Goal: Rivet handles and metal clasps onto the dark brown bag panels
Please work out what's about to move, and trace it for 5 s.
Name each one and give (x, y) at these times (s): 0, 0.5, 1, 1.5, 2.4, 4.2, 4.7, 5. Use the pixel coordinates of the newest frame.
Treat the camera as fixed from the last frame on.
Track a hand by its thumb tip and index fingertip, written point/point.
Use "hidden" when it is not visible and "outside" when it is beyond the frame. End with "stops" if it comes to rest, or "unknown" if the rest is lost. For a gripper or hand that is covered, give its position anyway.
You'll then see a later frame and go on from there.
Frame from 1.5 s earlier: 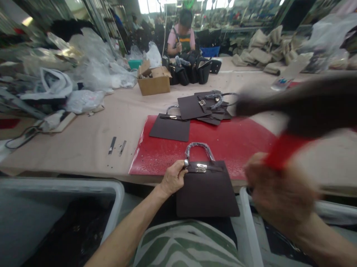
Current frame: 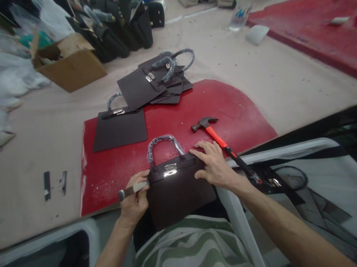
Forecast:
claw hammer with orange and black handle: (222, 144) (222, 144) (222, 144) (222, 144) (222, 144) (241, 138) (234, 139) (231, 139)
dark brown bag panel with handle and clasp: (180, 191) (174, 184) (181, 187) (183, 188) (187, 193) hidden hidden hidden
T-shaped two-pronged metal punch: (134, 190) (118, 181) (174, 165) (178, 162) (184, 161) hidden hidden hidden
left hand: (145, 183)/(148, 181) (140, 177)/(141, 173) (185, 164)/(187, 160) (187, 163)/(189, 160) (190, 163)/(193, 161) unknown
right hand: (194, 172)/(190, 151) (194, 173)/(189, 152) (193, 174)/(189, 152) (194, 173)/(189, 153) (197, 170)/(192, 152) (257, 147)/(258, 144) unknown

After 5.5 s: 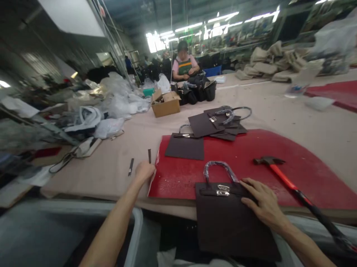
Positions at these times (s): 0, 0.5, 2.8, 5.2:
dark brown bag panel with handle and clasp: (233, 221) (235, 219) (219, 209) (221, 220)
flat dark metal punch: (131, 166) (131, 166) (131, 166) (176, 185)
left hand: (153, 164)/(151, 166) (151, 156)/(149, 160) (174, 183)/(177, 179) (185, 184)/(178, 180)
right hand: (244, 195)/(240, 182) (244, 195)/(239, 183) (220, 200)/(219, 180) (217, 199)/(219, 182)

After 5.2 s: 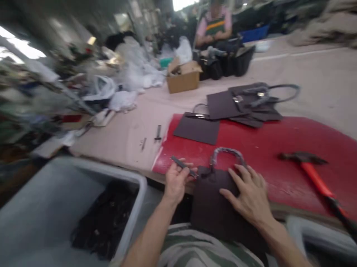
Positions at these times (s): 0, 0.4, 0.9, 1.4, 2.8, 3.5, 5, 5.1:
claw hammer with orange and black handle: (324, 191) (324, 191) (324, 191) (324, 191) (324, 191) (335, 198) (316, 194) (315, 192)
dark brown bag panel with handle and clasp: (226, 209) (229, 210) (231, 209) (227, 201) (229, 204) (239, 212) stops
flat dark metal punch: (183, 166) (207, 166) (219, 175) (219, 175) (230, 181) (234, 183) stops
left hand: (192, 167)/(186, 162) (213, 171)/(205, 166) (221, 180)/(220, 175) (222, 182)/(219, 176) (230, 184)/(231, 181) (232, 185)/(233, 183) stops
right hand: (225, 188)/(232, 171) (231, 193)/(233, 173) (229, 198)/(234, 174) (228, 196)/(233, 175) (230, 195)/(234, 175) (320, 199)/(324, 193) (311, 194)/(308, 198) (290, 190)/(292, 181)

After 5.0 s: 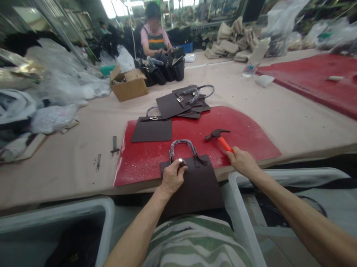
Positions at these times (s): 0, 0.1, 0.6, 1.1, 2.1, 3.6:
dark brown bag panel with handle and clasp: (191, 185) (191, 185) (188, 182) (185, 180) (187, 181) (191, 185)
right hand: (227, 152)/(227, 155) (217, 154)/(218, 147) (191, 174)/(190, 157) stops

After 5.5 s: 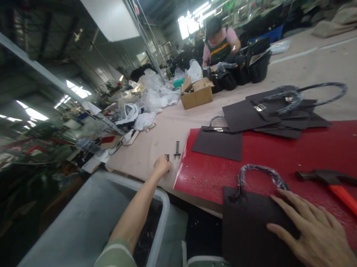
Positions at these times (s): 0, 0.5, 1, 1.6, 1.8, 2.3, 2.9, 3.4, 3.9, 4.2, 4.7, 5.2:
claw hammer with orange and black handle: (347, 200) (347, 200) (347, 200) (347, 200) (347, 200) (347, 200) outside outside outside outside outside outside
dark brown bag panel with handle and clasp: (265, 231) (265, 237) (266, 243) (262, 243) (262, 244) (264, 247) (283, 252) (279, 251) (276, 254) (276, 253) (274, 252) (268, 244)
thin metal hole punch: hidden (164, 159) (188, 169) (256, 198) (256, 198) (261, 201) (273, 210) (272, 208) (269, 208) (270, 209) (272, 210) (175, 154)

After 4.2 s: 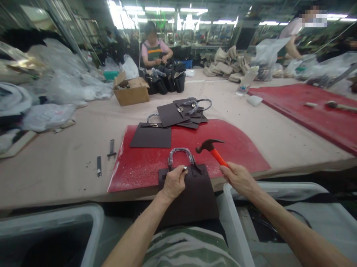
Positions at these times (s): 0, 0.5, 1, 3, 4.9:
dark brown bag panel with handle and clasp: (151, 136) (151, 136) (151, 136) (151, 136) (180, 185)
thin metal hole punch: (185, 170) (185, 170) (109, 151) (104, 164) (104, 164)
left hand: (185, 171)/(188, 171) (187, 171)/(189, 171) (112, 152)/(112, 155) unknown
right hand: (222, 165)/(227, 176) (188, 178)/(188, 164) (186, 174)/(188, 164) (183, 165)/(182, 159) (172, 171)/(171, 162)

